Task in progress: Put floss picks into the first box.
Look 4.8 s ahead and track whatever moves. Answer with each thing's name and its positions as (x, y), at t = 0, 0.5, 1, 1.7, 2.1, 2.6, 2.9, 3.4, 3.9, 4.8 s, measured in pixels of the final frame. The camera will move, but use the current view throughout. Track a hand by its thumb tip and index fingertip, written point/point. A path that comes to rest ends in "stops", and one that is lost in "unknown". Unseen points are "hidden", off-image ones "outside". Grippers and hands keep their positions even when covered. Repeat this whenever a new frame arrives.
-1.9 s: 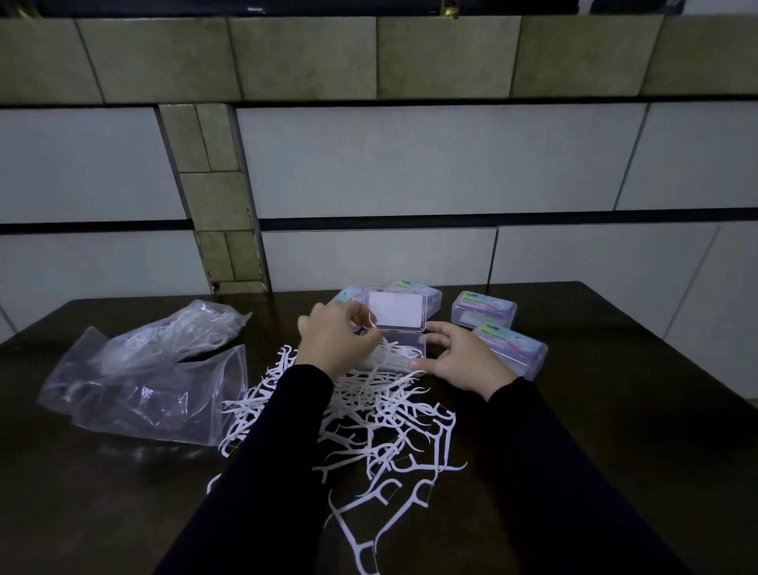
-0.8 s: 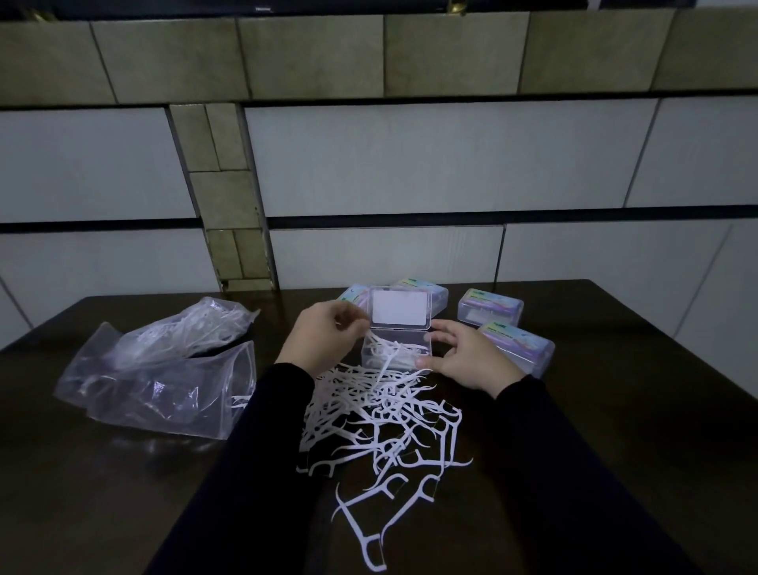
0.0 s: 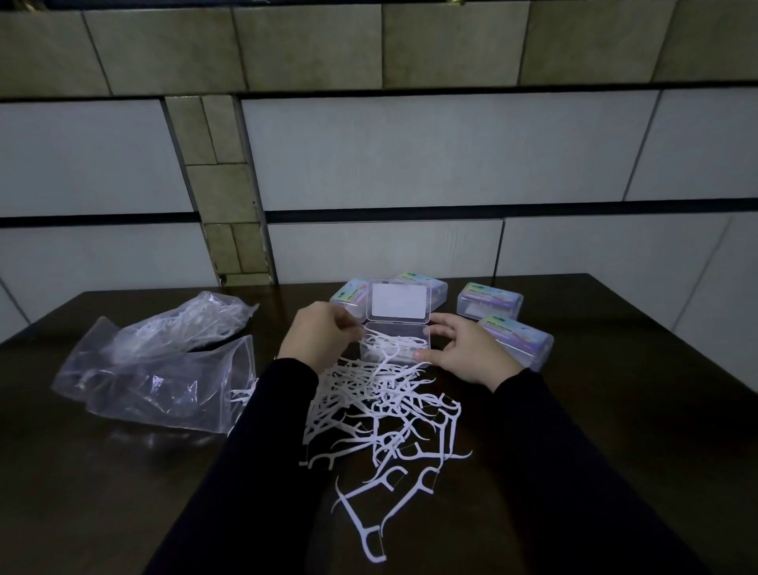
small bunch of white floss picks: (387, 340) (387, 335) (400, 338) (403, 334) (410, 336) (411, 337) (397, 336) stops
left hand: (360, 327)/(360, 327) (371, 294)/(362, 296) (390, 336)/(384, 334) (395, 322)/(394, 325) (400, 325)/(399, 329) (404, 332)/(409, 336) (385, 321)/(393, 324) (375, 370)/(376, 354) (371, 361)/(376, 347) (374, 349)/(378, 338)
right hand: (408, 352)/(428, 308) (406, 352)/(427, 308) (407, 353)/(427, 308) (409, 353)/(428, 309) (409, 354)/(427, 308) (410, 354)/(426, 309) (418, 357)/(430, 310) (404, 384)/(407, 357) (416, 370)/(404, 347) (424, 359)/(424, 352)

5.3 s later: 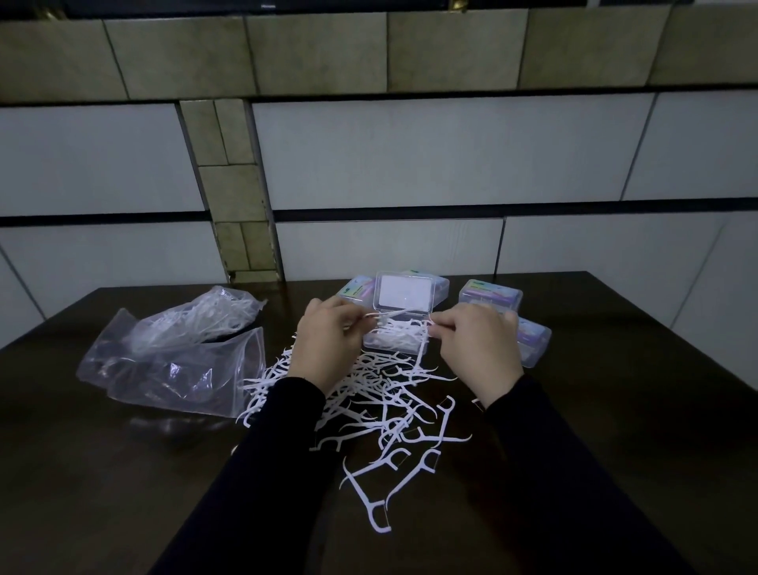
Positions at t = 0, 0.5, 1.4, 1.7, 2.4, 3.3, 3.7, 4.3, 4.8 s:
small bunch of white floss picks: (398, 314) (392, 274) (394, 307) (407, 320) (415, 324) (415, 329) stops
left hand: (371, 313)/(372, 309) (383, 287)/(380, 281) (385, 305)/(384, 300) (378, 315)/(388, 309) (418, 321)/(414, 323) (412, 325)/(411, 317) (414, 323)/(407, 323) (400, 325)/(417, 319) (407, 327)/(424, 324)
right hand: (434, 316)/(429, 305) (404, 276)/(404, 277) (399, 300)/(408, 293) (399, 322)/(423, 309) (406, 338)/(428, 276) (410, 349)/(427, 291) (409, 350)/(429, 294) (416, 351)/(429, 294) (417, 353)/(432, 299)

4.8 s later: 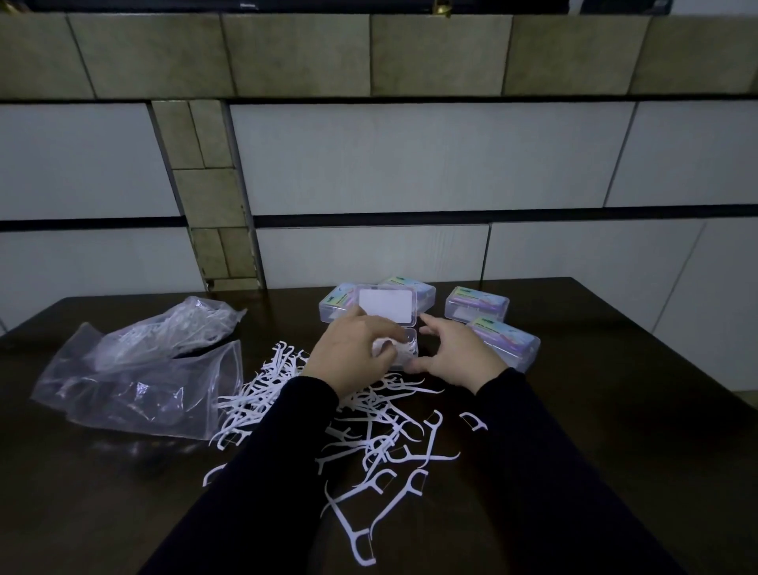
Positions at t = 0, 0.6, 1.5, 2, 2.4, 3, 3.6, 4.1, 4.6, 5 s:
small bunch of white floss picks: (400, 345) (386, 341) hidden hidden hidden hidden hidden hidden hidden hidden
small bunch of white floss picks: (409, 390) (404, 385) (412, 395) (416, 399) (417, 392) (408, 371) (412, 379) (408, 371) (412, 373) (398, 350)
white floss pick: (476, 423) (476, 423) (476, 423) (461, 412) (450, 405) (457, 400) (464, 412) (467, 404) (458, 406) (433, 379)
left hand: (392, 339)/(410, 335) (421, 402)/(407, 378) (408, 401)/(419, 364) (412, 399)/(415, 379) (409, 393)/(408, 374) (401, 368)/(406, 362) (405, 371)/(410, 366) (401, 366)/(406, 360) (404, 368)/(408, 363) (399, 351)/(404, 351)
right hand: (402, 366)/(418, 309) (442, 378)/(428, 366) (452, 404)/(454, 383) (467, 400)/(477, 376) (455, 409)/(463, 382) (456, 400)/(455, 383) (467, 410)/(480, 393) (469, 396)/(475, 379) (460, 408)/(472, 394) (438, 376)/(442, 365)

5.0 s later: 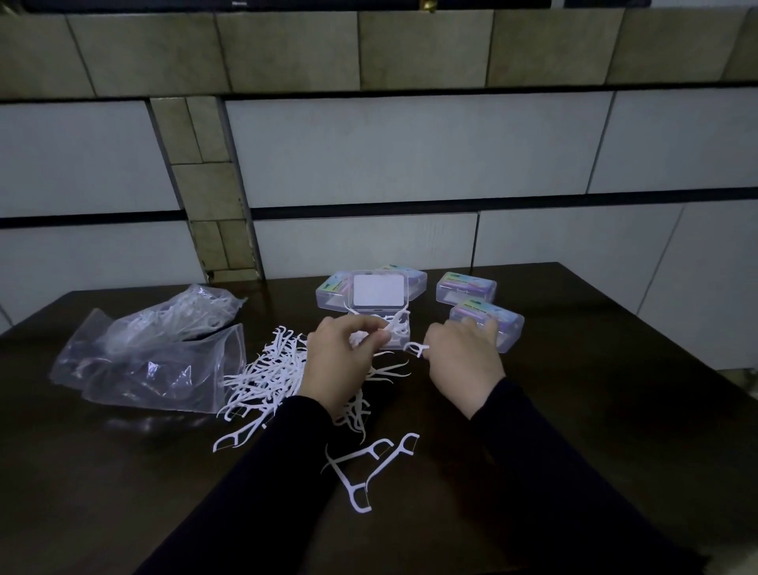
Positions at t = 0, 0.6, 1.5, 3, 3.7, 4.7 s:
small bunch of white floss picks: (388, 326) (372, 276) (386, 319) stops
white floss pick: (420, 350) (377, 306) (394, 323) hidden hidden hidden
left hand: (390, 327)/(394, 326) (374, 283)/(374, 274) (374, 308)/(387, 300) (393, 322)/(397, 314) (395, 329)/(380, 298) (376, 323)/(386, 303)
right hand: (427, 350)/(430, 340) (376, 301)/(376, 299) (400, 333)/(400, 292) (382, 342)/(400, 281) (385, 340)/(406, 279) (387, 343)/(407, 280)

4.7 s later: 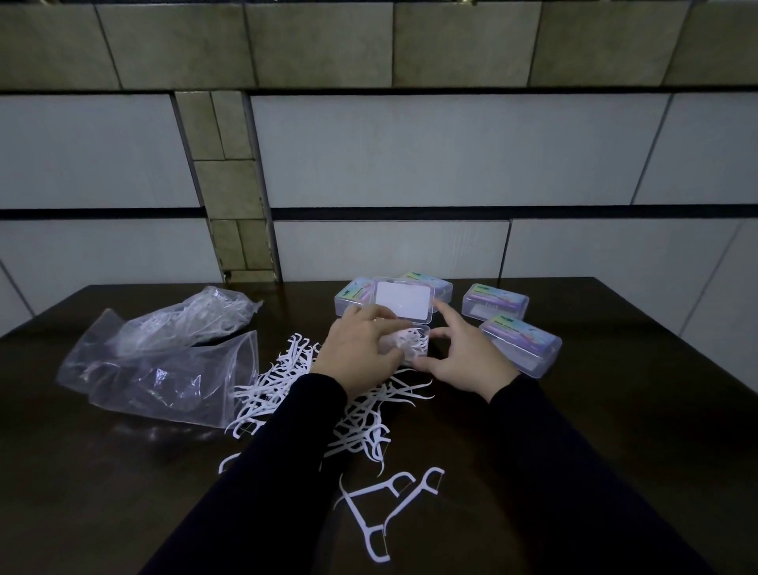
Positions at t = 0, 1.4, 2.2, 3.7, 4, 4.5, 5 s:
white floss pick: hidden hidden hidden (368, 350) (372, 331) (383, 303) (392, 289)
white floss pick: hidden hidden hidden (400, 377) (396, 365) (401, 338) (399, 320)
left hand: (399, 339)/(411, 317) (354, 310)/(367, 293) (398, 330)/(407, 330) (366, 348)/(369, 341) (372, 331)/(372, 324) (386, 302)/(389, 301) (397, 288)/(397, 285)
right hand: (410, 361)/(434, 293) (410, 361)/(434, 293) (411, 362)/(434, 297) (395, 378)/(397, 366) (407, 357)/(411, 354) (410, 340)/(415, 331) (405, 316)/(409, 310)

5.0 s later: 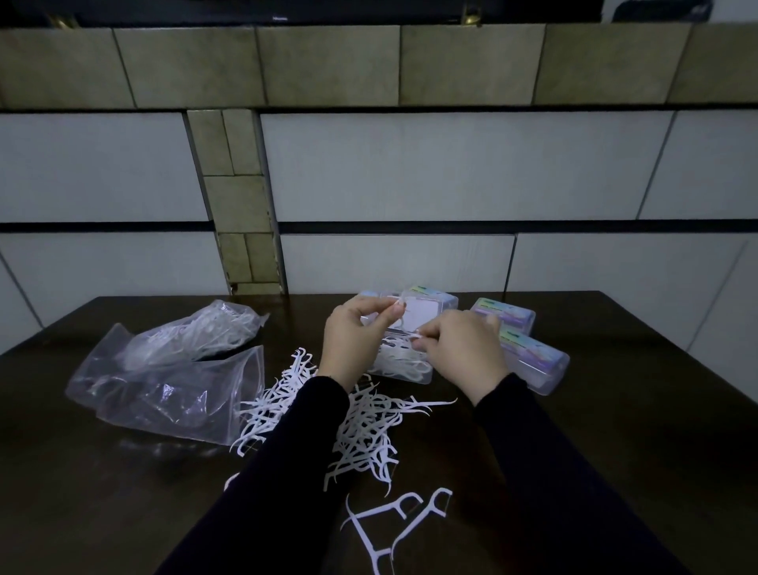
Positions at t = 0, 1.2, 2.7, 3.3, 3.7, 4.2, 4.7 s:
white floss pick: (399, 305) (397, 345) (409, 352) (401, 354) hidden hidden hidden
white floss pick: (405, 336) (417, 349) (417, 356) (406, 358) hidden hidden hidden
white floss pick: (367, 544) (367, 544) (367, 544) (367, 544) (365, 549) (370, 500) hidden
white floss pick: (419, 518) (419, 518) (419, 518) (419, 518) (423, 517) (408, 472) hidden
white floss pick: (387, 507) (387, 507) (387, 507) (387, 507) (387, 507) (382, 473) hidden
left hand: (403, 304)/(404, 301) (384, 342)/(385, 340) (389, 346)/(401, 341) (390, 392)/(382, 390) (387, 538)/(386, 471) (372, 508)/(369, 451) (365, 431)/(359, 411)
right hand: (412, 331)/(415, 325) (431, 348)/(429, 338) (412, 369)/(436, 301) (391, 466)/(398, 420) (409, 493)/(401, 434) (398, 463)/(390, 412) (394, 420)/(385, 382)

